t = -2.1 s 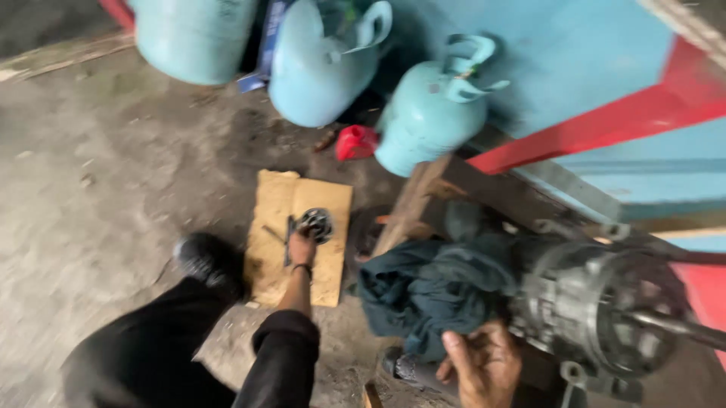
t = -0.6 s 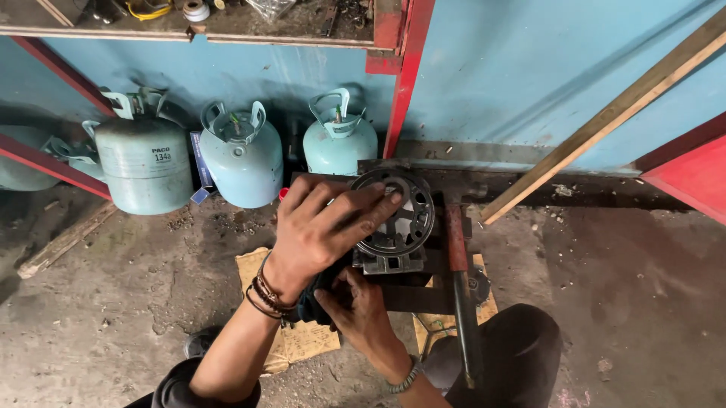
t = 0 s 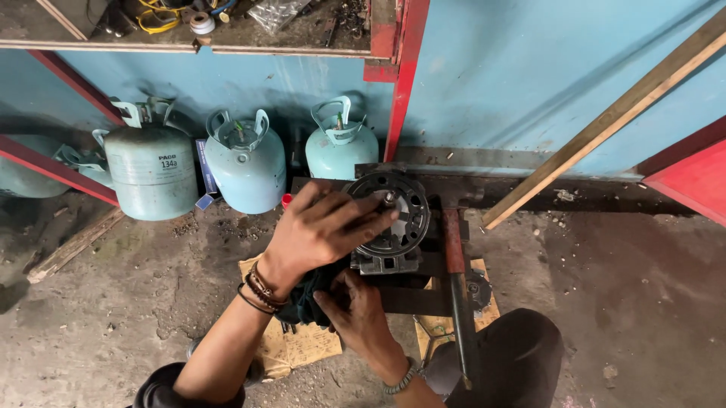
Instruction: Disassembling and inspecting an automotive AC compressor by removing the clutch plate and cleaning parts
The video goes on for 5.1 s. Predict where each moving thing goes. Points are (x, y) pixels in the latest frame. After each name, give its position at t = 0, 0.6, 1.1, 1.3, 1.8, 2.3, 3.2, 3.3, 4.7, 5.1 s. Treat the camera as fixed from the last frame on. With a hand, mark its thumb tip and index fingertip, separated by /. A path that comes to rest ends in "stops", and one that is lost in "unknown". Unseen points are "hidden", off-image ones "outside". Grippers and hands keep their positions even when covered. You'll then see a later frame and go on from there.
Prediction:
dark teal rag: (314, 297) (307, 300) (299, 292) (298, 292) (297, 292) (303, 296) (315, 299) (314, 299) (305, 285) (305, 286)
left hand: (365, 217)/(398, 205) (346, 231)/(357, 224) (381, 223)/(374, 193) (380, 221)/(378, 194) (367, 226)/(372, 191) (385, 227)/(396, 180) (393, 221)/(394, 173) (393, 226)/(399, 180) (377, 226)/(386, 201) (388, 220)/(393, 189)

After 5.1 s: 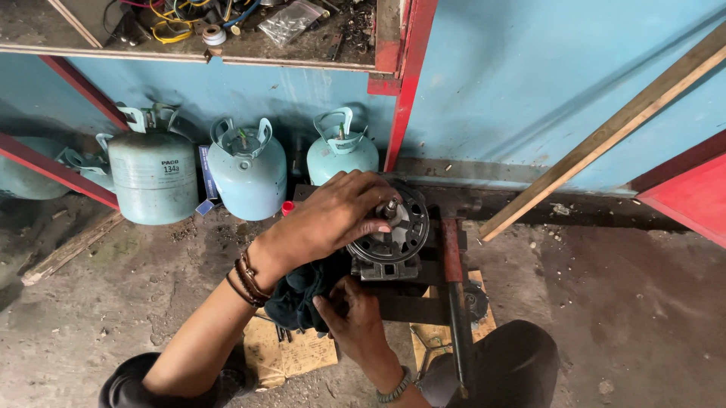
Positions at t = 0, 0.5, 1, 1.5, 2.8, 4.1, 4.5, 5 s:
small metal ring: (387, 211) (369, 189) (313, 187) (313, 185) hidden hidden hidden (315, 251)
dark teal rag: (304, 291) (304, 291) (307, 275) (309, 274) (321, 275) (314, 275) (322, 269) (326, 270)
left hand: (388, 228)/(393, 198) (366, 205)/(380, 173) (309, 192)/(317, 192) (311, 186)/(309, 191) (322, 270)/(315, 226) (238, 253)/(275, 246) (283, 250)/(275, 222) (322, 254)/(312, 229)
right hand: (316, 303)/(325, 300) (317, 301)/(330, 302) (320, 302)/(333, 306) (320, 302)/(335, 303) (327, 296)/(337, 292) (323, 290)/(337, 294) (322, 289)/(335, 292) (325, 295)/(337, 293)

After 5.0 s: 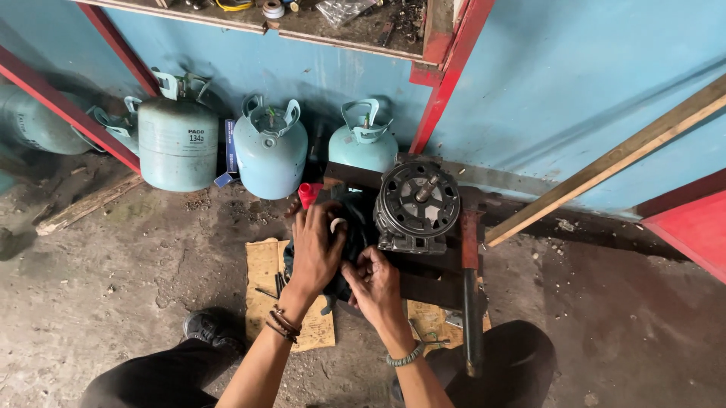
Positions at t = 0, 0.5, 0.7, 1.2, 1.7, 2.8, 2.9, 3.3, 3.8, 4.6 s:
dark teal rag: (346, 246) (345, 240) (346, 238) (346, 235) (345, 235) (344, 231) (345, 233) (342, 238) (346, 241) (348, 241)
left hand: (344, 230)/(337, 206) (334, 266)/(341, 226) (329, 254)/(340, 238) (327, 255)/(342, 239) (332, 250)/(344, 238) (340, 254)/(338, 238) (341, 255)/(340, 244) (336, 245)/(335, 240) (339, 238)/(339, 225) (344, 233)/(346, 220)

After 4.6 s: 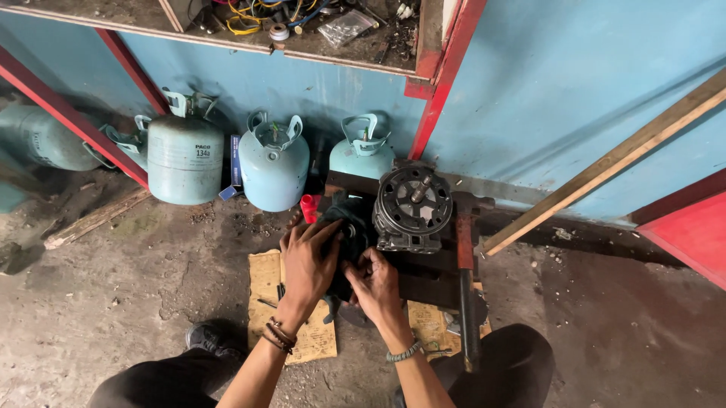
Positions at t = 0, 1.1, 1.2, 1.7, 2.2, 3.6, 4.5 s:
dark teal rag: (346, 241) (356, 253) stops
left hand: (343, 237)/(344, 225) (378, 235)/(374, 195) (390, 231)/(379, 178) (391, 234)/(388, 169) (390, 222)/(387, 178) (393, 218)/(385, 177) (391, 224)/(385, 180)
right hand: (346, 268)/(354, 270) (448, 242)/(460, 216) (439, 236)/(464, 194) (422, 239)/(442, 181) (416, 241)/(440, 197) (424, 232)/(445, 192) (423, 237)/(445, 196)

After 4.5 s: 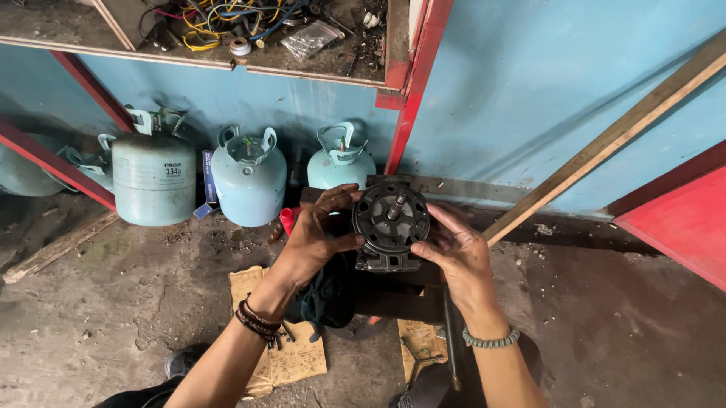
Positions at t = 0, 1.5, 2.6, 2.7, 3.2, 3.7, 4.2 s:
black perforated gasket plate: (391, 216) (394, 213) (400, 210) (400, 210) (424, 169) (467, 259) (446, 268)
left hand: (368, 243)/(361, 196) (366, 233)/(365, 193) (366, 216)/(365, 192) (367, 212)/(367, 189) (367, 188)/(375, 159) (329, 216)/(333, 197) (348, 228)/(348, 200)
right hand: (403, 253)/(424, 208) (431, 228)/(431, 205) (433, 214)/(433, 196) (434, 215)/(433, 196) (463, 179)/(461, 152) (480, 256)/(480, 240) (467, 247)/(474, 231)

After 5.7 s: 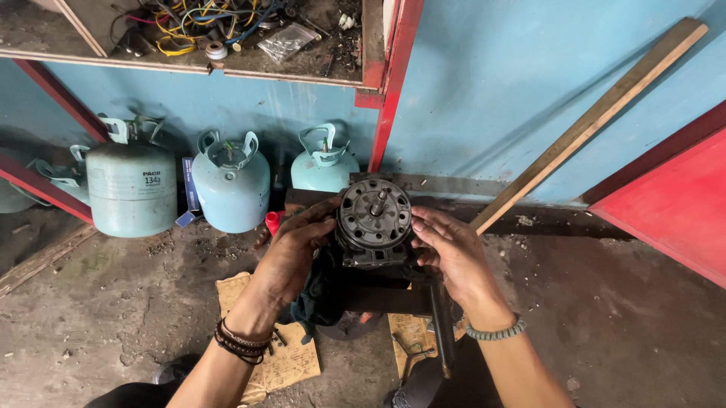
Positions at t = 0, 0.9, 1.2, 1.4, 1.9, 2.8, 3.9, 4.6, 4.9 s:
round silver valve plate: (375, 212) (375, 214) (376, 215) (376, 214) (380, 214) (381, 218) (388, 194) (459, 234) (427, 259)
left hand: (341, 227)/(347, 199) (339, 223)/(349, 197) (341, 225)/(352, 199) (339, 224)/(346, 202) (369, 255)/(370, 183) (362, 258)/(365, 186) (377, 234)/(378, 159) (364, 253)/(364, 183) (369, 257)/(371, 183)
right hand: (415, 226)/(415, 211) (411, 210)/(410, 209) (411, 210)/(410, 206) (408, 211)/(409, 203) (394, 251)/(413, 192) (390, 259)/(401, 190) (388, 242)/(392, 156) (455, 275)/(464, 204) (424, 295)/(434, 232)

